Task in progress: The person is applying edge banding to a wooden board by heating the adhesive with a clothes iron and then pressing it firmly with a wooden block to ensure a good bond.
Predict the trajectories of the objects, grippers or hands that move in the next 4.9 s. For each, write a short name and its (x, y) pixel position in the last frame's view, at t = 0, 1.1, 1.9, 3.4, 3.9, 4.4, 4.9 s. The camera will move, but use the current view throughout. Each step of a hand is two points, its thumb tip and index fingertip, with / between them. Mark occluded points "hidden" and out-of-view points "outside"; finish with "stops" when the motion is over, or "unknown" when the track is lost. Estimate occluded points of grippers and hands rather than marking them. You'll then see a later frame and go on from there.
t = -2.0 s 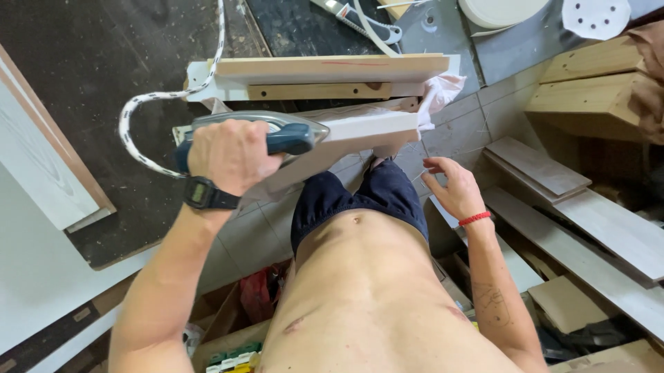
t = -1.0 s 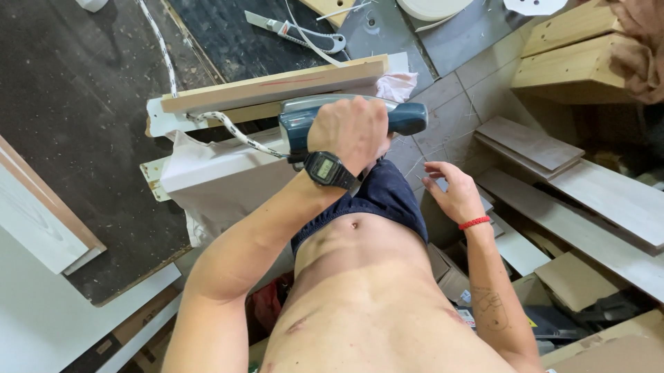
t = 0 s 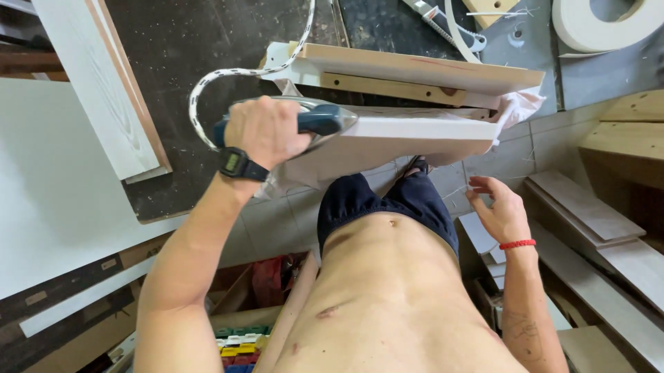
blue clothes iron: (285, 121) (372, 112) (490, 118) (297, 122) (395, 117) (481, 117) (458, 120)
left hand: (307, 134)/(293, 127) (390, 127)/(368, 119) (509, 131)/(501, 131) (309, 133)/(287, 124) (419, 132)/(387, 122) (489, 131)/(483, 136) (480, 128)/(478, 139)
right hand: (467, 194)/(471, 179) (479, 205)/(483, 190) (496, 203)/(499, 189) (462, 200)/(466, 185) (484, 204)/(486, 188) (492, 204)/(496, 189) (479, 200)/(481, 186)

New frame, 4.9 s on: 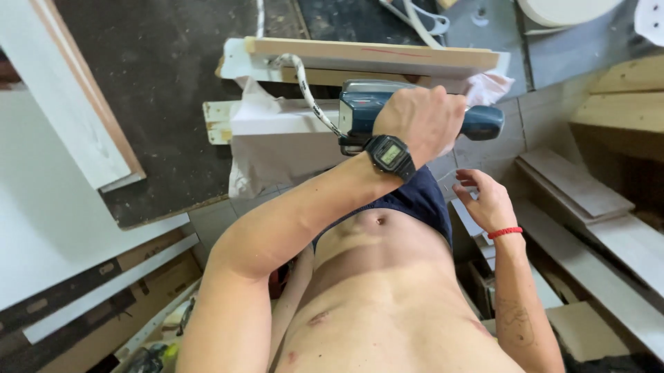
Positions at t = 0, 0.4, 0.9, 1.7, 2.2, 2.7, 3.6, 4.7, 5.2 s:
blue clothes iron: (415, 112) (286, 124) (112, 114) (91, 60) (88, 77) (78, 52) (113, 59) stops
pale pink cloth: (306, 140) (306, 140) (306, 140) (306, 140) (306, 140) (306, 140) (329, 152) outside outside
left hand: (440, 119)/(439, 130) (322, 142)/(316, 138) (122, 100)/(120, 111) (109, 79)/(101, 79) (111, 82)/(118, 93) (95, 88)/(58, 70) (211, 183)/(208, 182) (496, 55)/(542, 34) (369, 173)/(385, 159)
right hand: (455, 189)/(456, 174) (437, 185)/(440, 171) (413, 198)/(416, 182) (376, 210)/(382, 201) (367, 204)/(376, 191) (396, 196)/(410, 176) (484, 192)/(479, 193) unknown

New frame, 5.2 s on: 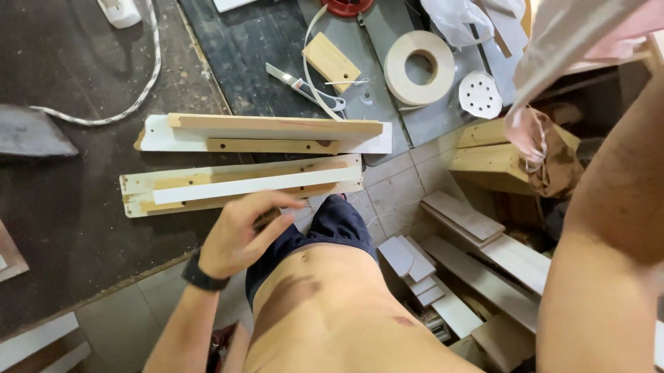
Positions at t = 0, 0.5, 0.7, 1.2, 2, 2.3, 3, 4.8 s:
pale pink cloth: (435, 48) (428, 36) (401, 57) stops
small wooden block: (332, 62) (332, 62) (332, 62) (369, 20) (256, 203) (232, 202) (156, 197) (149, 189)
left hand: (293, 215)/(305, 202) (278, 246)/(282, 241) (278, 251)/(282, 244) (251, 260)/(257, 253) (285, 236)/(260, 199) (257, 240)/(224, 214) (238, 180)/(209, 173) (224, 176)/(204, 165)

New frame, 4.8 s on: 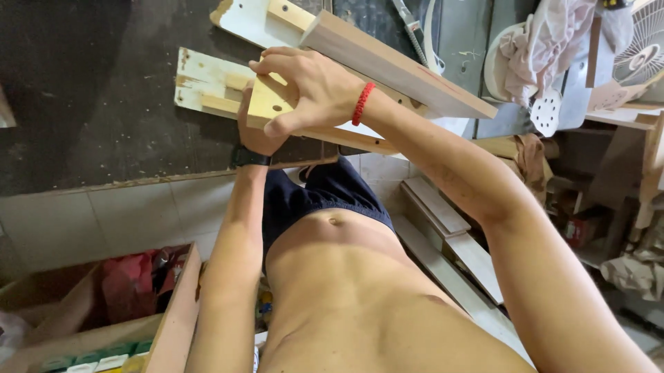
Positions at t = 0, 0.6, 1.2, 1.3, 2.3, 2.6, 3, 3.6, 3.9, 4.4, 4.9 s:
small wooden block: (272, 98) (425, 129) (477, 154) (484, 163) (289, 123) (263, 121) (342, 147) (299, 130) (391, 158) (391, 155) (398, 146)
left hand: (292, 101)/(275, 80) (302, 111)/(271, 97) (305, 100)/(269, 89) (303, 96)/(269, 86) (288, 98)/(271, 88) (283, 95)/(271, 84) (311, 117)/(270, 92) (283, 102)/(267, 96) (306, 113)/(270, 100) (305, 111)/(268, 98) (299, 94)/(270, 101)
right hand: (273, 131)/(260, 78) (425, 155)/(406, 109) (472, 180)/(462, 135) (476, 190)/(468, 142) (284, 138)/(272, 107) (265, 125)/(245, 110) (334, 155)/(326, 129) (306, 138)/(281, 111) (384, 172)/(380, 146) (374, 170)/(381, 139) (388, 162)/(385, 133)

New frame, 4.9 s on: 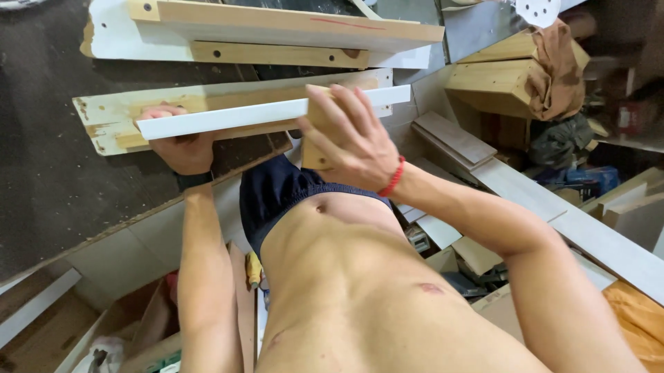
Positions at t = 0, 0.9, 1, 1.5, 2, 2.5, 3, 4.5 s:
small wooden block: (322, 128) (262, 134) (248, 129) (352, 133) (446, 97) (427, 97) (416, 89) (138, 163)
left hand: (206, 104)/(180, 122) (215, 114)/(180, 123) (217, 116)/(181, 124) (211, 113)/(182, 126) (203, 110)/(178, 122) (202, 111)/(177, 121) (205, 112)/(175, 120) (238, 99)/(205, 82)
right hand: (322, 147)/(297, 123) (263, 148)/(241, 130) (237, 142)/(225, 126) (347, 146)/(328, 130) (457, 132)/(442, 69) (441, 103)/(421, 66) (422, 95)/(414, 58) (174, 206)/(130, 172)

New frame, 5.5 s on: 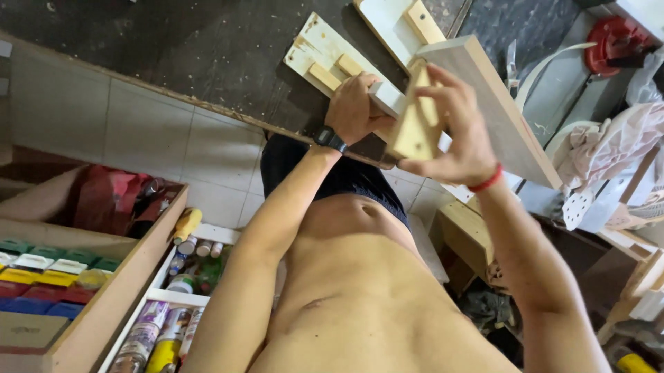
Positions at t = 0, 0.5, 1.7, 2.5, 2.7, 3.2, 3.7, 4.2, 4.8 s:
small wooden block: (417, 116) (422, 116) (467, 164) (387, 102) (425, 146) (449, 168) (477, 198) (552, 224) (547, 219)
left hand: (400, 119)/(377, 82) (393, 118)/(377, 88) (404, 123)/(376, 84) (388, 99)/(374, 83) (392, 114)/(371, 84) (398, 108)/(375, 95) (393, 115)/(364, 92) (406, 104)/(388, 98) (407, 109)/(383, 97)
right hand: (404, 159)/(419, 89) (410, 140)/(414, 94) (432, 194)/(467, 152) (390, 117)/(381, 89) (420, 158)/(413, 135) (433, 179)/(448, 156) (453, 205)/(479, 188) (524, 244)/(560, 217) (540, 247)/(545, 203)

